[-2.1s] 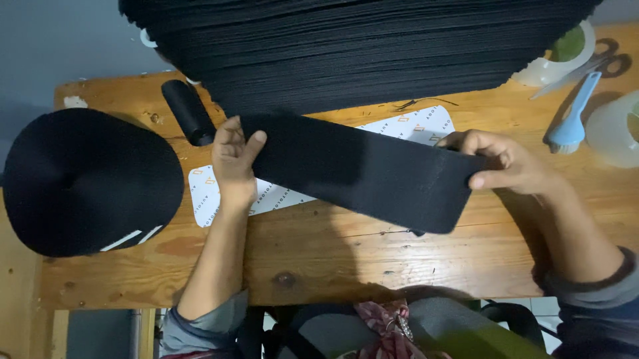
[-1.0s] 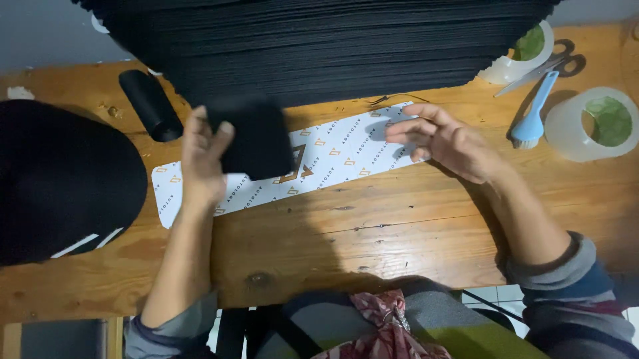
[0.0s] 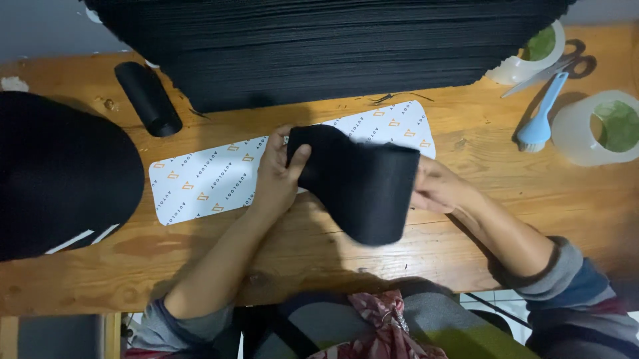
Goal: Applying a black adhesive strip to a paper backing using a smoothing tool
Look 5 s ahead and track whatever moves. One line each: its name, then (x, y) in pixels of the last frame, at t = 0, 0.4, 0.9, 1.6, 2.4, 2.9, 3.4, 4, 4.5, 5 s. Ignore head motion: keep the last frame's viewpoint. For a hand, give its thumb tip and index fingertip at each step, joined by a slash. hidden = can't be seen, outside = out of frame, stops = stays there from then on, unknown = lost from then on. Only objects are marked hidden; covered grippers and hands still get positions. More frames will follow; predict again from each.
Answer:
black fabric strip: (364, 187) (376, 156) (392, 142) (380, 127) (358, 123) (368, 120) (371, 125) (371, 123) (371, 128) (377, 129)
left hand: (305, 146)/(299, 131) (284, 133)/(278, 119) (264, 125)/(254, 106) (234, 121)/(223, 102) (206, 121)/(198, 110) (212, 128)/(200, 114) (213, 135)/(198, 123) (214, 133)/(203, 121) (232, 140)/(217, 112) (249, 154)/(242, 118)
right hand: (415, 177)/(396, 176) (493, 135)/(424, 130) (527, 127)/(469, 110) (536, 110)/(485, 69) (508, 121)/(520, 102) (515, 112)/(531, 73) (537, 113)/(556, 95) (537, 104)/(541, 110) (530, 104)/(529, 107) (524, 106)/(525, 107)

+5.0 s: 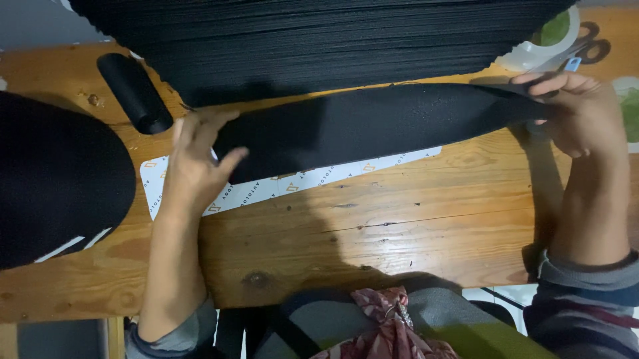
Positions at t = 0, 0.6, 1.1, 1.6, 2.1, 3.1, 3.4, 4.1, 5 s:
black fabric strip: (379, 122) (375, 116) (369, 120) (359, 135) (355, 134) (362, 129) (362, 132) (367, 140) (364, 148)
left hand: (244, 152)/(235, 113) (254, 157)/(237, 109) (241, 146)/(230, 127) (233, 138)/(227, 127) (227, 134)/(223, 127) (253, 157)/(245, 128) (256, 157)/(248, 127) (313, 188)/(297, 122) (313, 161)/(307, 135)
right hand: (534, 94)/(536, 95) (527, 94)/(529, 91) (509, 110)/(512, 88) (487, 165)/(473, 102) (464, 177)/(449, 127) (465, 146)/(470, 87) (455, 140)/(476, 112) (447, 127)/(460, 117) (385, 172)/(387, 130)

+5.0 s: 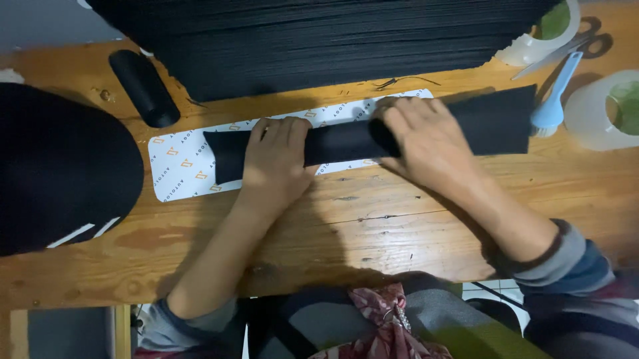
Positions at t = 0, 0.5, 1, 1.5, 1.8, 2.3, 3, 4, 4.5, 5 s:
black fabric strip: (364, 140) (355, 142) (354, 142) (355, 143) (355, 142) (355, 139) (360, 140) (380, 127) (378, 127) (364, 132)
left hand: (314, 153)/(308, 127) (314, 155)/(310, 131) (313, 160)/(309, 136) (314, 160)/(310, 134) (309, 161)/(307, 133) (311, 155)/(307, 127) (304, 154)/(302, 126) (298, 145)/(291, 131) (301, 144)/(291, 133) (285, 147)/(284, 122)
right hand: (385, 165)/(387, 122) (372, 150)/(370, 131) (368, 148)/(369, 134) (371, 152)/(365, 130) (369, 151)/(365, 130) (370, 152)/(365, 127) (374, 144)/(374, 134) (387, 130)/(398, 125) (386, 131)/(394, 122) (373, 132)/(383, 133)

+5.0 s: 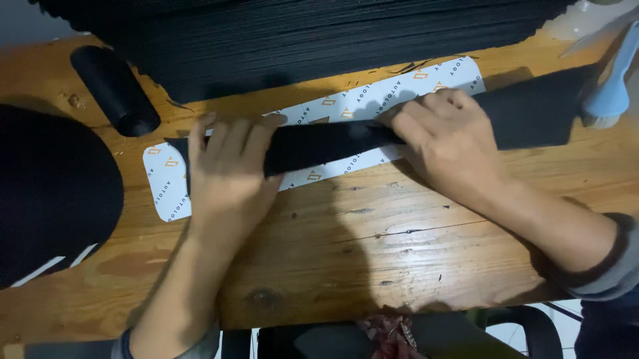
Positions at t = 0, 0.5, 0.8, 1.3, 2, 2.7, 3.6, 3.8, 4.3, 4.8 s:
black fabric strip: (377, 135) (339, 135) (337, 134) (336, 135) (330, 125) (327, 128) stops
left hand: (282, 156)/(278, 126) (277, 147)/(273, 131) (269, 150)/(264, 130) (274, 154)/(269, 127) (261, 140)/(259, 130) (265, 147)/(259, 127) (266, 153)/(266, 123) (288, 156)/(271, 118) (292, 155)/(268, 124) (292, 158)/(269, 128)
right hand: (388, 133)/(400, 134) (395, 147)/(402, 100) (395, 126)/(406, 110) (401, 125)/(409, 114) (429, 123)/(448, 99) (429, 116)/(446, 104) (430, 116)/(448, 100) (430, 113)/(449, 100) (428, 114)/(447, 97) (429, 112)/(450, 102)

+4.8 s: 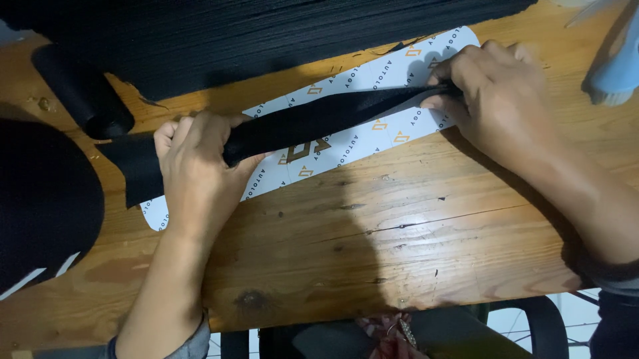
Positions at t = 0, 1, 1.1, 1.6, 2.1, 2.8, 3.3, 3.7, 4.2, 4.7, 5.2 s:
black fabric strip: (308, 122) (305, 110) (304, 109) (308, 107) (311, 109) (311, 111) (311, 118) (318, 115) (323, 119) (327, 116) (334, 135)
left hand: (275, 154)/(247, 123) (272, 148)/(236, 117) (270, 147)/(237, 117) (272, 148)/(240, 120) (277, 152)/(237, 115) (275, 149)/(241, 117) (273, 148)/(246, 134) (274, 151)/(247, 142) (277, 155)/(255, 149) (274, 155)/(254, 144) (275, 154)/(268, 140)
right hand: (421, 96)/(443, 84) (453, 92)/(453, 59) (471, 79)/(457, 49) (479, 67)/(468, 55) (481, 86)/(465, 47) (479, 67)/(479, 53) (480, 54)/(483, 48) (496, 39)/(501, 40) (494, 34)/(500, 35) (468, 96)/(467, 22) (470, 98)/(486, 73)

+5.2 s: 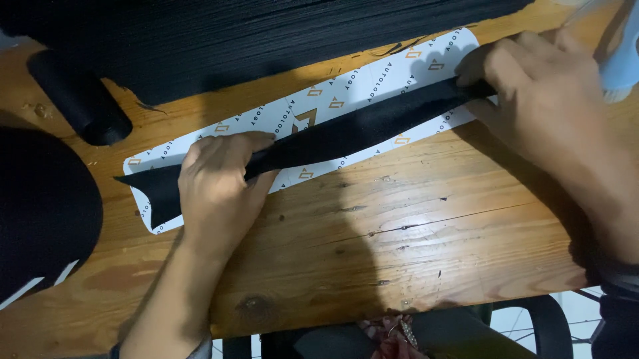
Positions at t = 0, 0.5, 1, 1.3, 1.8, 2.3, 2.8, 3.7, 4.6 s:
black fabric strip: (334, 138) (340, 138) (352, 143) (384, 115) (388, 115) (403, 132) (411, 108) (413, 123) (417, 109)
left hand: (276, 157)/(268, 143) (276, 160)/(270, 144) (283, 169)/(288, 145) (282, 156)/(275, 132) (279, 155)/(268, 140) (289, 164)/(284, 151) (280, 159)/(272, 132) (294, 156)/(282, 135) (268, 146)/(260, 143)
right hand: (469, 98)/(484, 73) (434, 124)/(442, 77) (414, 120)/(419, 117) (453, 78)/(447, 89) (449, 114)/(462, 80) (421, 144)/(422, 108) (439, 101)/(441, 92) (420, 119)/(428, 112) (423, 111)/(443, 106)

